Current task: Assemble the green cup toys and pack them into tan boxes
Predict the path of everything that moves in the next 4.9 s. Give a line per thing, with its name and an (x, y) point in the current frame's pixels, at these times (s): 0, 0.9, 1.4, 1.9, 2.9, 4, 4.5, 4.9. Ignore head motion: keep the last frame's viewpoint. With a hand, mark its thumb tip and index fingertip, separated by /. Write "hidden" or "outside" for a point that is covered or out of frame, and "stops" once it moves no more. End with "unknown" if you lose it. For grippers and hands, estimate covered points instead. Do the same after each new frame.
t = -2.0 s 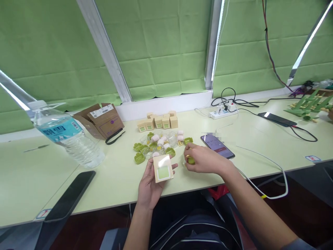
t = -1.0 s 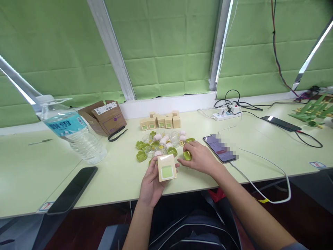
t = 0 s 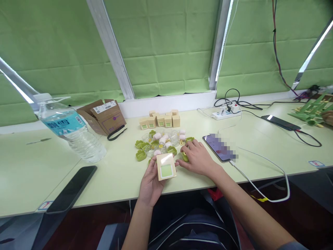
tan box with green label: (166, 167) (168, 164) (164, 159) (170, 159) (170, 160) (161, 162) (166, 158) (166, 160)
clear cup toy with green lid: (185, 157) (185, 156) (188, 152) (189, 153) (189, 156) (201, 147) (187, 167) (195, 154)
left hand: (159, 163)/(161, 154) (160, 164)/(158, 153) (168, 171)/(154, 155) (172, 168)/(160, 155) (162, 160)/(160, 152) (157, 161)/(155, 153) (165, 161)/(156, 156) (166, 161)/(157, 157)
right hand: (178, 161)/(184, 154) (181, 166)/(182, 154) (184, 159)/(181, 150) (179, 156)/(176, 148) (180, 165)/(175, 152) (193, 156)/(183, 146) (181, 178)/(168, 165) (187, 161)/(177, 150)

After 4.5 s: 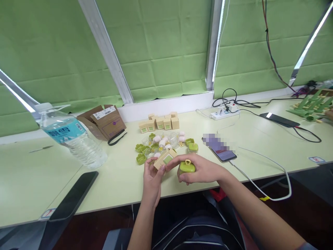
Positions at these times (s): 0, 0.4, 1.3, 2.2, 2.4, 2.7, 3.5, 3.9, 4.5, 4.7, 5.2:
tan box with green label: (165, 160) (165, 162) (169, 163) (178, 172) (179, 174) (180, 175) (178, 176) (178, 177) (173, 178) (176, 178) (177, 174)
clear cup toy with green lid: (186, 169) (194, 156) (193, 160) (194, 161) (193, 163) (193, 161) (187, 162) (183, 161) (178, 163) (176, 163) (177, 159)
left hand: (164, 164)/(156, 159) (165, 164)/(157, 160) (168, 167)/(160, 160) (180, 181)/(171, 156) (181, 183)/(177, 159) (182, 184)/(178, 160) (185, 183)/(174, 164) (186, 182)/(172, 164) (183, 179)/(167, 162) (183, 178)/(168, 162) (183, 182)/(168, 165)
right hand: (180, 180)/(167, 168) (186, 163)/(176, 153) (193, 166)/(176, 156) (190, 168)/(177, 161) (188, 169)/(178, 165) (189, 165)/(182, 165) (174, 167)/(172, 167) (171, 164)/(174, 161) (167, 174)/(169, 155) (167, 174)/(168, 157) (173, 169)/(170, 154)

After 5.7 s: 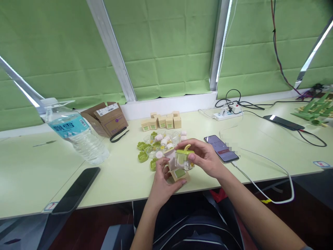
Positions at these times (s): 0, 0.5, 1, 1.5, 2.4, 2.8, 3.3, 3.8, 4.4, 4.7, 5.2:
tan box with green label: (178, 174) (174, 175) (181, 175) (174, 170) (172, 160) (172, 159) (177, 166) (175, 164) (177, 166) stops
clear cup toy with green lid: (184, 159) (181, 165) (179, 160) (186, 151) (193, 170) (189, 169) (181, 159) (179, 159) (178, 165) hidden hidden
left hand: (185, 179)/(169, 162) (183, 176)/(169, 162) (186, 181)/(171, 163) (181, 175)/(170, 164) (177, 167)/(178, 161) (176, 167)/(178, 152) (180, 169)/(179, 159) (180, 171)/(170, 165) (180, 171)/(173, 160) (173, 164)/(172, 157) (170, 163)/(171, 157)
right hand: (187, 157)/(179, 147) (182, 165)/(173, 153) (176, 166)/(173, 154) (187, 155)/(183, 140) (187, 168)/(179, 167) (181, 171)/(177, 165) (178, 168)/(176, 155) (176, 170)/(173, 158) (182, 155)/(179, 152) (178, 159)/(173, 151) (185, 158)/(177, 157)

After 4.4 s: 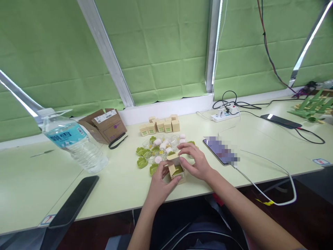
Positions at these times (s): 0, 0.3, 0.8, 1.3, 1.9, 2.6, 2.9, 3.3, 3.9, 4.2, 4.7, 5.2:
tan box with green label: (176, 171) (177, 173) (177, 173) (178, 175) (177, 174) (177, 171) (177, 173) (180, 158) (187, 129) (187, 128) (186, 130) hidden
second clear cup toy with green lid: hidden (194, 151) (194, 151) (194, 151) (194, 151) (194, 151) (194, 151) (194, 151) (194, 151) (194, 151) (195, 152) (184, 151)
left hand: (179, 176)/(172, 166) (172, 169)/(171, 162) (169, 168)/(170, 162) (171, 171)/(172, 168) (172, 172)/(172, 175) (175, 173)/(172, 172) (172, 171)/(171, 167) (169, 169)/(169, 162) (180, 165)/(182, 166) (183, 142)/(184, 146) (197, 156)/(198, 149) (185, 157)/(187, 150)
right hand: (181, 159)/(178, 156) (177, 164)/(171, 156) (184, 163)/(175, 162) (181, 171)/(175, 169) (180, 174)/(175, 176) (176, 179)/(172, 166) (177, 178)/(171, 163) (181, 160)/(179, 147) (186, 130)/(188, 123) (187, 129)/(187, 122) (187, 129)/(183, 129) (182, 132)/(178, 132)

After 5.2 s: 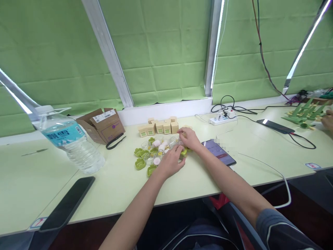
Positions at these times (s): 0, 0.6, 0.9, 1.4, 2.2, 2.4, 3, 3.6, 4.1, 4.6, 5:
second tan box with green label: (174, 127) (174, 128) (172, 127) (180, 131) (175, 139) (176, 139) (175, 140) (174, 143) (176, 144) (176, 139) (175, 138)
second clear cup toy with green lid: (183, 153) (174, 149) (174, 148) (173, 148) (169, 150) (168, 149) (165, 150) (163, 150) (164, 151) stops
left hand: (184, 159)/(186, 153) (173, 153)/(179, 145) (174, 152)/(178, 145) (174, 153)/(176, 140) (178, 147)/(173, 141) (176, 147)/(171, 140) (173, 146)/(170, 140) (172, 146)/(171, 137) (173, 146)/(173, 139) (179, 151)/(170, 135) (174, 145)/(169, 136)
right hand: (181, 134)/(178, 134) (174, 129)/(173, 124) (173, 127)/(172, 120) (176, 135)/(181, 121) (175, 138)/(171, 130) (175, 139)/(171, 130) (179, 132)/(176, 134) (181, 141)/(175, 134) (185, 144)/(175, 134) (179, 140)/(174, 129) (179, 144)/(174, 130)

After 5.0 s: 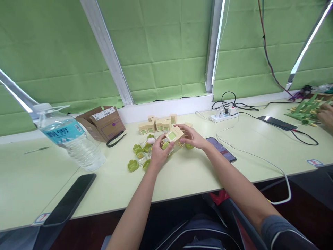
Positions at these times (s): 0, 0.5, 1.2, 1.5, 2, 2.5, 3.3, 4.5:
second tan box with green label: (175, 135) (177, 137) (179, 137) (178, 137) (180, 134) (186, 129) (181, 132) (175, 133)
second clear cup toy with green lid: (165, 146) (167, 147) (168, 148) stops
left hand: (173, 142)/(169, 134) (175, 143)/(171, 137) (175, 144)/(172, 137) (175, 144)/(171, 134) (173, 141)/(172, 134) (175, 144)/(176, 141) (176, 147)/(178, 139) (174, 147)/(177, 146)
right hand: (179, 141)/(174, 127) (179, 140)/(174, 125) (180, 138)/(174, 127) (178, 140)/(174, 126) (182, 133)/(177, 122) (190, 125)/(185, 118) (183, 128)/(180, 123) (177, 143)/(176, 122)

